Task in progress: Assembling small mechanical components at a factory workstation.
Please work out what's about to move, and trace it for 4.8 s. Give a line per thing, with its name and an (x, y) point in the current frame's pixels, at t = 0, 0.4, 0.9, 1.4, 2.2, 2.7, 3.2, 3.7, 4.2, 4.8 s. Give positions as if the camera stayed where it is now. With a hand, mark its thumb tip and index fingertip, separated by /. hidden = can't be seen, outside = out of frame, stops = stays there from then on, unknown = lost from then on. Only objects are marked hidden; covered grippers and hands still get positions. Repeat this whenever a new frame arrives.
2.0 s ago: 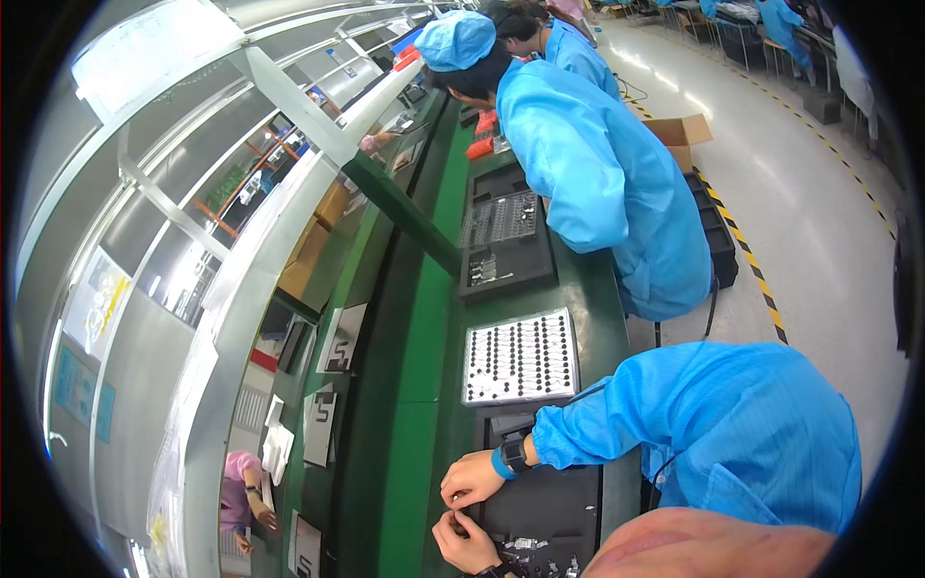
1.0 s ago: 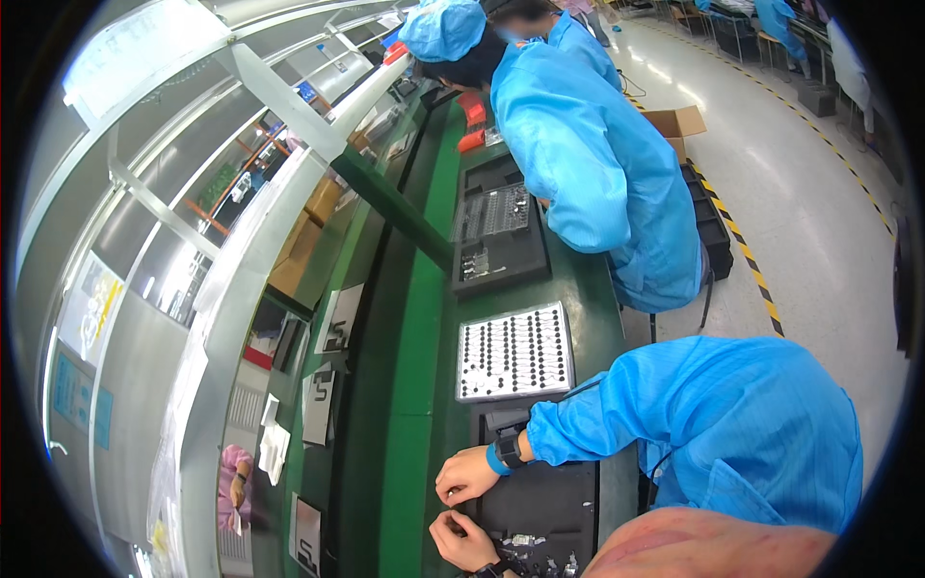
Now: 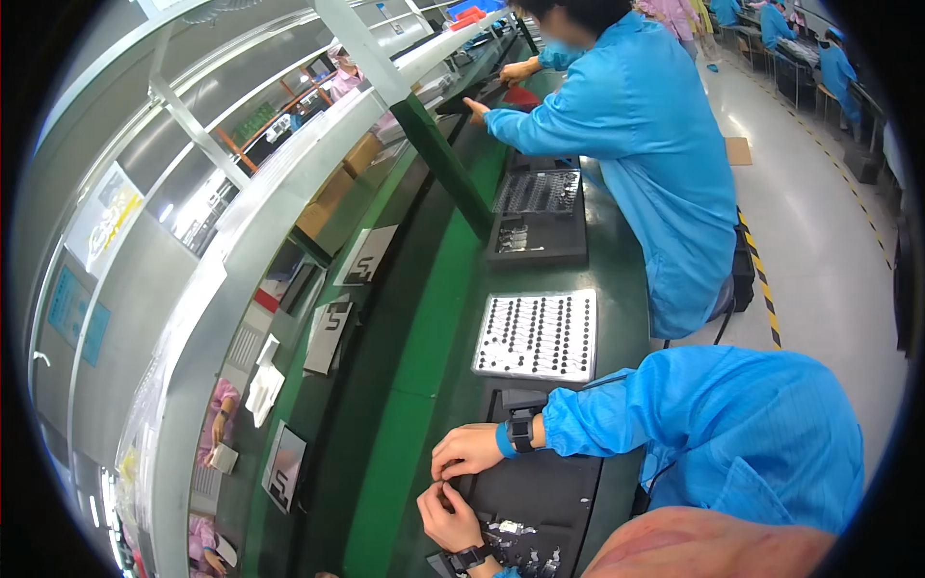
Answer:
tiny metal component: (439, 481) (434, 467) (447, 484) (447, 469) (445, 466) (441, 481) (440, 481) (442, 480) (440, 482) (483, 368)
left hand: (445, 488)/(441, 487) (448, 487)/(437, 483) (451, 489)/(444, 485) (451, 476)/(446, 476) (450, 475)/(446, 474) (444, 487)/(439, 483) (443, 488)/(440, 487) (445, 486)/(441, 485) (443, 489)/(439, 486) outside
right hand: (447, 477)/(442, 477) (440, 467)/(432, 464) (455, 480)/(448, 480) (450, 462)/(445, 461) (450, 461)/(442, 459) (446, 478)/(439, 477) (446, 478)/(440, 476) (448, 475)/(443, 475) (447, 476)/(441, 475) (479, 358)/(471, 355)

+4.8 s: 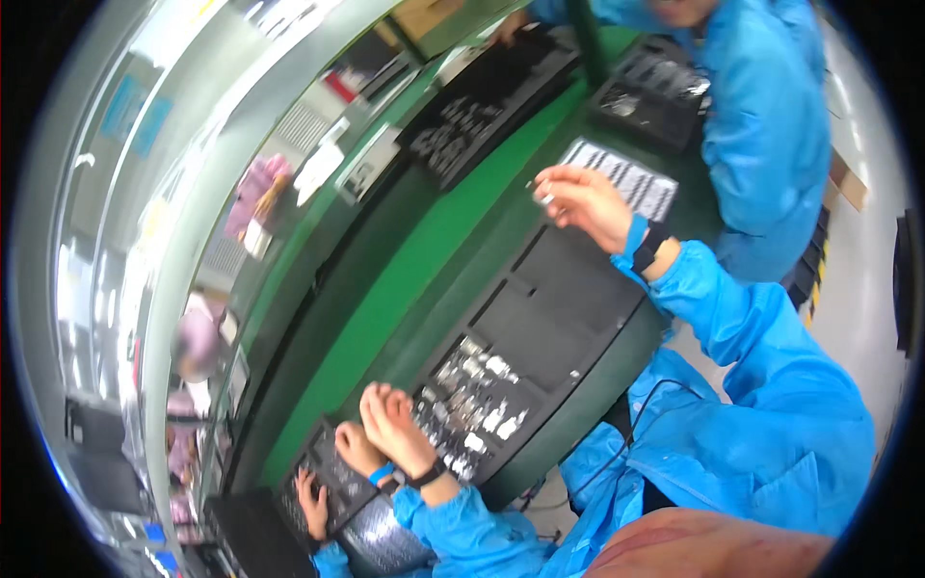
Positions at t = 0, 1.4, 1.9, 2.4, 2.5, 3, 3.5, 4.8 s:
black foam parts tray: (484, 104) (484, 104) (484, 104) (484, 104) (484, 104) (484, 104) (484, 104) (414, 266)
left hand: (372, 394)/(372, 383) (377, 430)/(387, 423) (413, 490)/(417, 486) (479, 313)/(445, 285) (473, 292)/(435, 270) (453, 310)/(418, 295) (440, 300)/(410, 286) (357, 342)/(340, 336)
right hand: (544, 185)/(537, 181) (642, 232)/(634, 227) (727, 243)/(720, 239) (728, 306)/(724, 306) (724, 327)/(721, 328) (736, 396)/(735, 397) (716, 384)/(713, 382) (727, 390)/(726, 390)

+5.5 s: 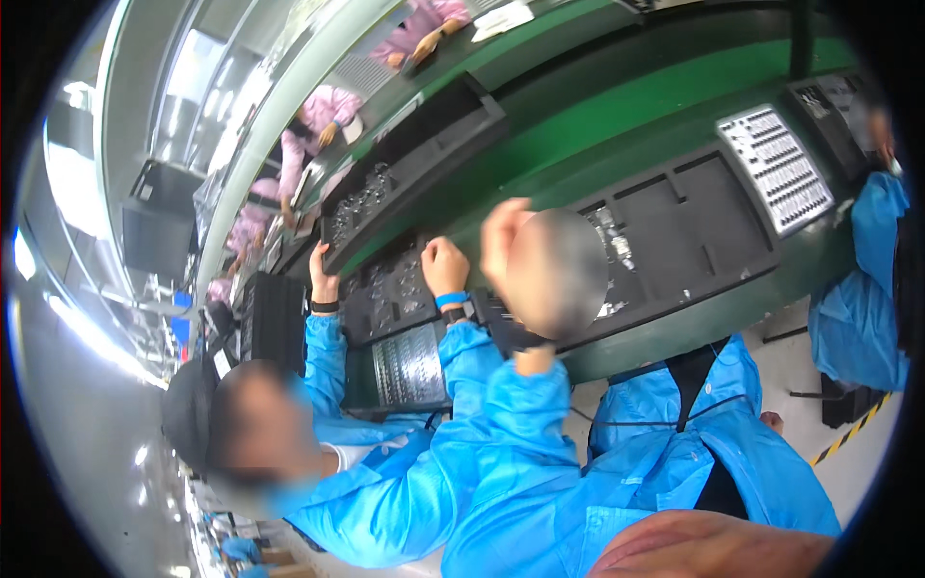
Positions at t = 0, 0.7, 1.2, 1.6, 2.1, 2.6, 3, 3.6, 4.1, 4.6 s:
left hand: (534, 218)/(525, 201) (666, 406)/(670, 401) (595, 442)/(598, 446) (587, 459)/(606, 469) (576, 451)/(596, 453) (526, 420)/(549, 407) (485, 387)/(506, 365) (473, 294)/(498, 263) (620, 426)/(625, 419) (604, 309)/(602, 293)
right hand: (764, 413)/(762, 415) (446, 240)/(449, 240) (714, 81)/(709, 88) (802, 117)/(806, 104) (447, 239)/(449, 239) (435, 250)/(437, 249) (428, 283)/(431, 282) (726, 391)/(730, 387) (642, 219)/(622, 210) (690, 339)/(689, 320)

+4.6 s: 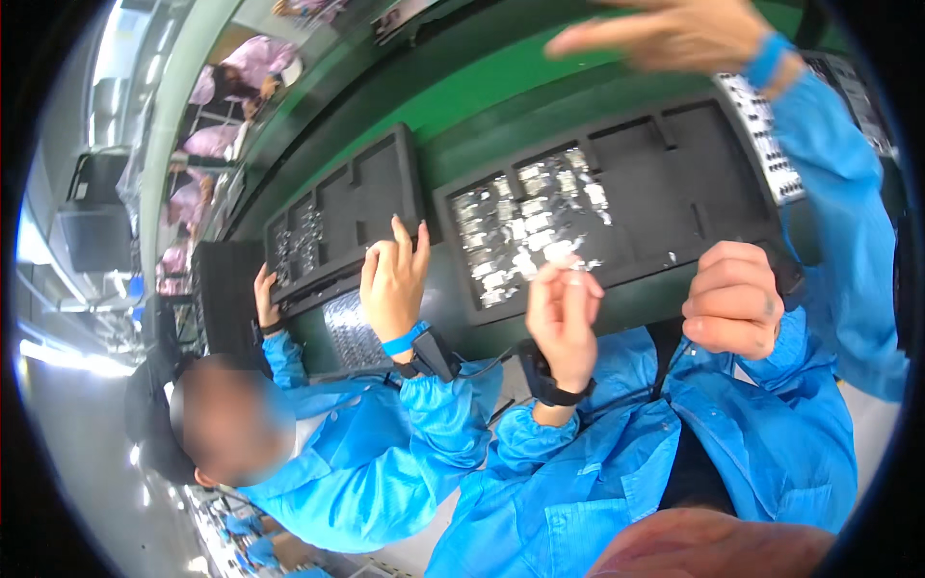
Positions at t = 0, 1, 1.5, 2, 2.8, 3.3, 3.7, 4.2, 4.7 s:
tiny metal component: hidden (619, 73) (617, 70) (576, 75) (584, 88) stops
left hand: (575, 274)/(572, 256) (618, 81)/(611, 71) (616, 72)/(612, 68) (572, 74)/(572, 81) (576, 89)/(577, 95) (575, 95)/(576, 98) stops
right hand: (681, 335)/(686, 322) (627, 81)/(623, 79) (626, 80)/(621, 73) (585, 79)/(580, 80) (591, 90)/(592, 92) stops

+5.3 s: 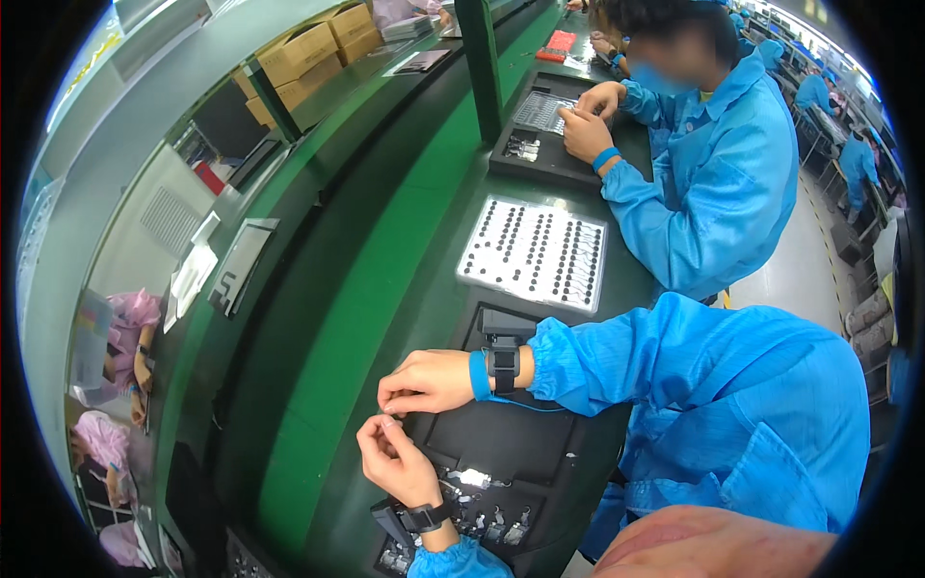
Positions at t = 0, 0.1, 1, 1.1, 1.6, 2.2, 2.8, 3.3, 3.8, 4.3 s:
right hand: (391, 410)/(392, 407) (390, 407)/(393, 404) (390, 413)/(389, 410) (390, 413)/(388, 409) (390, 416)/(390, 411) (389, 392)/(387, 388) (396, 401)/(396, 395) stops

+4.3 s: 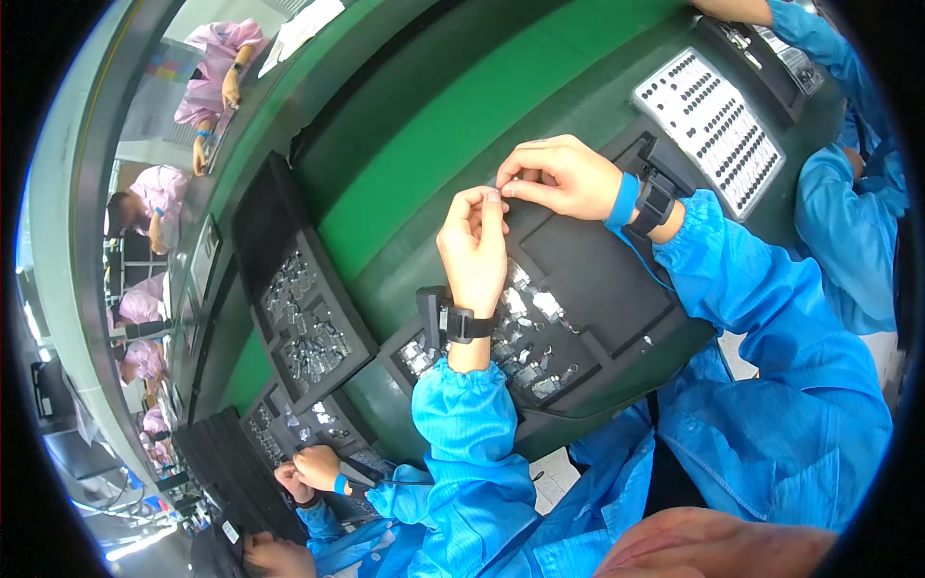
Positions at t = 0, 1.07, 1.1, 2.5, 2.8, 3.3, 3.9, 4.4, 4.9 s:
tiny metal component: (499, 189) (500, 193) (502, 192) (497, 207) (495, 208) (496, 211) (497, 210) stops
left hand: (493, 195)/(500, 195) (493, 191)/(499, 193) (494, 190)/(501, 191) (481, 202)/(486, 210) (484, 205)/(487, 210) (488, 210)/(492, 215) (490, 213)/(490, 214) (491, 217)/(495, 214) (499, 217)/(502, 216)
right hand: (511, 188)/(506, 179) (511, 195)/(509, 185) (513, 192)/(510, 182) (505, 209)/(514, 203) (504, 210)/(515, 204) (507, 215)/(516, 208) (510, 220)/(518, 209) (512, 221)/(519, 211) (512, 226)/(519, 217)

